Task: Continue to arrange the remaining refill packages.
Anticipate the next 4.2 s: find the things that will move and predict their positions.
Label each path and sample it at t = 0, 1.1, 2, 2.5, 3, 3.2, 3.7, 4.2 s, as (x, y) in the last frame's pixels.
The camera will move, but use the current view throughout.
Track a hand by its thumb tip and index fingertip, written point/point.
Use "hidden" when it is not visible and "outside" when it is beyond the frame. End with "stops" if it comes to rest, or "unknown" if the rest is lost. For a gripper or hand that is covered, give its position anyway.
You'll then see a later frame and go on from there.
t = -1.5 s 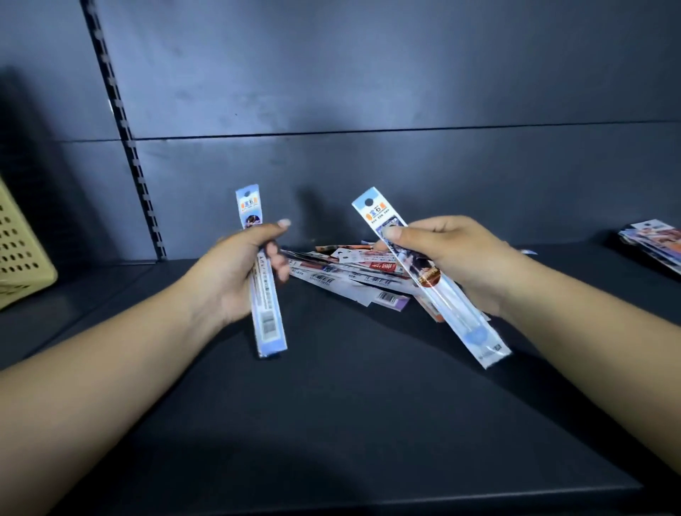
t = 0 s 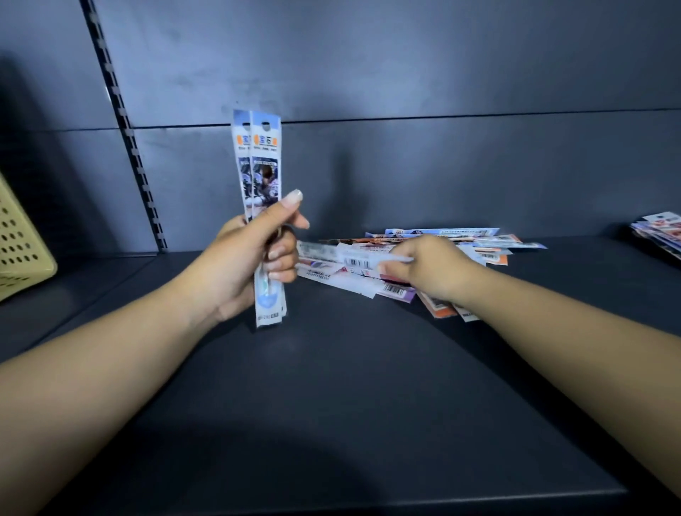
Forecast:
bundle of red, blue and purple refill packages: (262, 218) (274, 238) (234, 216) (254, 220) (259, 228) (241, 219) (215, 185) (206, 216)
white refill package with red label: (346, 259) (304, 206) (237, 214) (256, 219) (255, 225) (239, 219) hidden hidden
purple cartoon refill package: hidden (326, 306) (316, 305) (307, 222) (284, 214) (290, 204) (218, 178) (210, 214)
left hand: (299, 196)/(303, 226) (290, 181)/(316, 204) (277, 224)/(254, 233) (292, 194)/(280, 223) (280, 174)/(294, 210) (242, 150)/(294, 196) (260, 158)/(250, 208) (244, 194)/(244, 216)
right hand: (374, 265)/(386, 275) (335, 230)/(322, 223) (323, 311)/(344, 314) (312, 256)/(321, 267) (299, 269)/(300, 297) (303, 256)/(308, 280) (301, 243)/(307, 270) (314, 271)/(322, 281)

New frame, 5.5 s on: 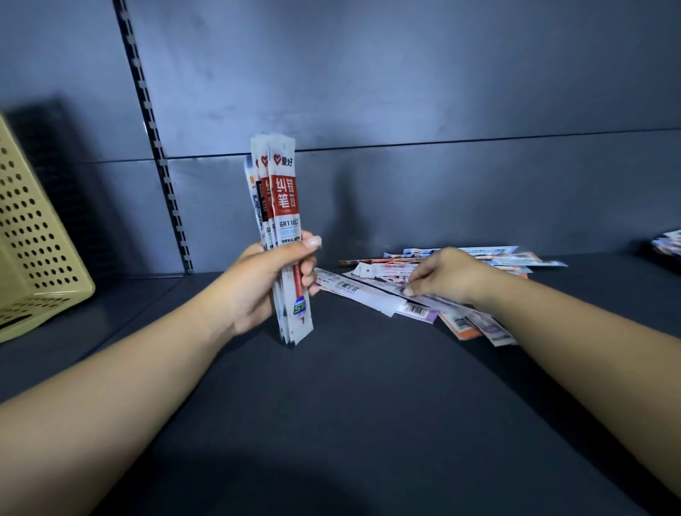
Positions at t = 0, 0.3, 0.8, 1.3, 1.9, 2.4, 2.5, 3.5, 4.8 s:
bundle of red, blue and purple refill packages: (281, 239) (288, 244) (320, 258) (304, 240) (265, 239) (275, 253) (275, 248) (295, 240) (296, 240)
white refill package with red label: (442, 301) (431, 260) (363, 263) (316, 247) hidden hidden hidden hidden hidden
white refill package with red label: (356, 291) (356, 291) (356, 291) (356, 291) (347, 289) (337, 212) (328, 225) (307, 240) hidden
left hand: (321, 243)/(315, 244) (325, 233)/(313, 256) (370, 266)/(383, 253) (327, 272)/(347, 237) (289, 259)/(307, 233) (292, 217)/(303, 236) (292, 212)/(305, 235) (328, 260)/(328, 250) (315, 214)/(335, 223)
right hand: (398, 290)/(402, 286) (393, 216)/(391, 222) (349, 204)/(351, 206) (359, 205)/(357, 231) (353, 301)/(372, 298) (365, 234)/(364, 215) (347, 245)/(336, 227) (382, 302)/(397, 299) (310, 252)/(308, 275)

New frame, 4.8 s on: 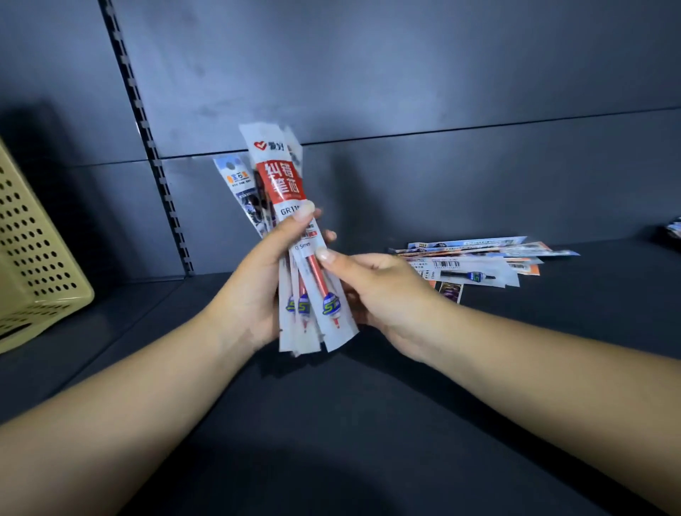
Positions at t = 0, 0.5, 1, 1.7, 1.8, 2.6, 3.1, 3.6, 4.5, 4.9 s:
bundle of red, blue and purple refill packages: (296, 239) (279, 236) (273, 247) (292, 246) (294, 246) (272, 241) (277, 242) (283, 249) (284, 241) (311, 248)
purple cartoon refill package: hidden (380, 283) (370, 250) (312, 259) (314, 258) hidden hidden hidden hidden hidden
purple cartoon refill package: (440, 330) (440, 330) (440, 330) (440, 330) (440, 330) (440, 330) (440, 330) (401, 308) (379, 220) (378, 212)
orange cartoon refill package: (414, 316) (414, 316) (414, 316) (414, 316) (414, 316) (395, 238) (438, 224) (405, 300) (405, 224) (408, 217)
left hand: (315, 212)/(335, 221) (322, 248)/(314, 226) (310, 226)/(299, 244) (336, 250)/(334, 238) (336, 253)/(336, 240) (310, 238)/(302, 235) (317, 246)/(309, 241) (322, 251)/(319, 248) (325, 244)/(316, 236) (362, 282)/(352, 262)
right hand: (310, 251)/(309, 276) (375, 254)/(378, 256) (372, 248)/(377, 259) (466, 325)/(424, 278) (467, 350)/(402, 292) (386, 218)/(386, 228) (465, 209)/(477, 200) (433, 265)/(458, 272) (375, 206)/(367, 205) (384, 186)/(383, 188)

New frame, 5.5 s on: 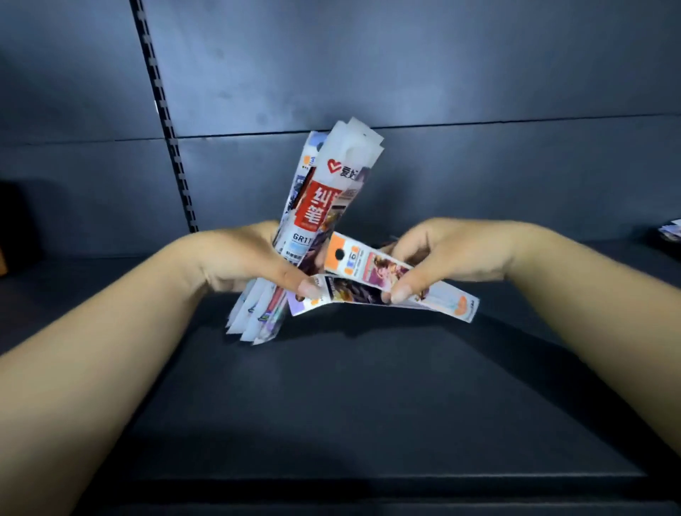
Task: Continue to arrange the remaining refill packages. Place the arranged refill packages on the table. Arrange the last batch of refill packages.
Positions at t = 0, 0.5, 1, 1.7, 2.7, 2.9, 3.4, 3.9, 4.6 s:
bundle of red, blue and purple refill packages: (303, 234) (302, 215) (344, 228) (386, 228) outside outside outside outside hidden
bundle of black-label and orange refill packages: (524, 245) (524, 245) (524, 245) (524, 245) (524, 245) (524, 245) (524, 245) (524, 245) (484, 260)
large stack of assorted refill packages: (671, 231) (671, 231) (671, 231) (671, 231) (671, 231) outside outside outside outside
purple cartoon refill package: (367, 294) (388, 171) (357, 203) hidden hidden hidden hidden hidden hidden
orange cartoon refill package: (400, 279) (391, 204) (371, 214) (403, 240) outside hidden hidden hidden hidden
left hand: (307, 316)/(340, 286) (341, 243)/(330, 225) (380, 284)/(391, 249) (407, 302)/(414, 284) outside outside outside outside (455, 235)/(477, 245)
right hand: (395, 308)/(386, 308) (370, 179)/(380, 171) (329, 212)/(342, 171) (343, 235)/(348, 242) outside outside outside outside (556, 267)/(531, 245)

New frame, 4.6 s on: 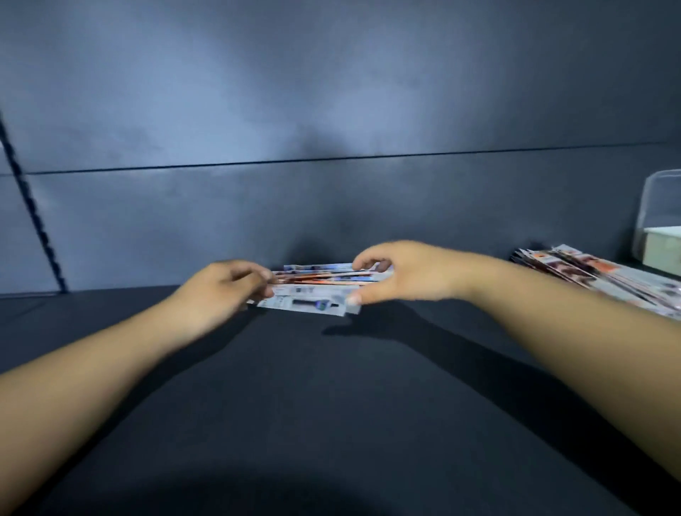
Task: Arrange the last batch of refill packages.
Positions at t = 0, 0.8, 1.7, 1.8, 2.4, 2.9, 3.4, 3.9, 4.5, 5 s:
bundle of black-label and orange refill packages: (317, 288) (304, 255) (241, 225) (237, 244) (210, 251) (201, 254) (187, 256) (123, 225) (119, 225) (115, 235)
orange cartoon refill package: hidden (251, 228) (221, 116) (195, 147) (115, 219) (87, 226) (171, 93) (109, 178) (102, 194) hidden
left hand: (267, 266)/(282, 276) (204, 265)/(211, 280) (219, 260)/(226, 235) (227, 264)/(234, 233) (199, 236)/(214, 214) (205, 256)/(209, 250) (186, 236)/(194, 236) (110, 184)/(122, 173) (111, 185)/(99, 189) (142, 222)/(121, 224)
right hand: (341, 297)/(345, 274) (295, 275)/(300, 269) (188, 201)/(216, 165) (186, 200)/(214, 164) (155, 205)/(155, 192) (142, 137)/(124, 177) (212, 125)/(212, 120) (149, 216)/(161, 226) (136, 233)/(128, 217) (167, 264)/(174, 275)

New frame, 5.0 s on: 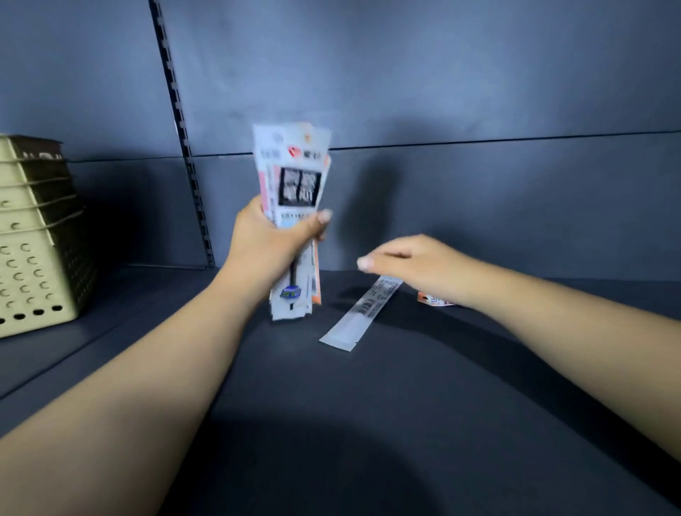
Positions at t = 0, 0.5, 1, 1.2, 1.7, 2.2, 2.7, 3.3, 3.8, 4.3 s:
bundle of black-label and orange refill packages: (293, 223) (317, 234) (313, 226) (301, 220) (288, 214) (319, 238) (321, 235) (313, 224) (310, 235) (334, 237)
orange cartoon refill package: (436, 300) (436, 300) (451, 296) (357, 317) (372, 329) (369, 205) (354, 181) (413, 172) (415, 235) hidden
white refill package with red label: (364, 311) (364, 311) (364, 311) (364, 311) (391, 328) (372, 231) (373, 210) (413, 202) (425, 219) (371, 230)
left hand: (332, 211)/(318, 212) (352, 245)/(339, 236) (351, 230)/(333, 229) (342, 224)/(320, 225) (329, 215)/(309, 217) (360, 236)/(361, 228) (359, 240)/(369, 228) (353, 228)/(348, 220) (349, 238)/(342, 229) (374, 246)/(375, 224)
right hand: (354, 258)/(351, 269) (427, 287)/(427, 274) (407, 279)/(443, 286) (357, 294)/(389, 303) (361, 317)/(381, 316) (354, 203)/(356, 189) (337, 167)/(331, 165) (384, 137)/(399, 143) (388, 180)/(404, 188) (370, 141)/(335, 173)

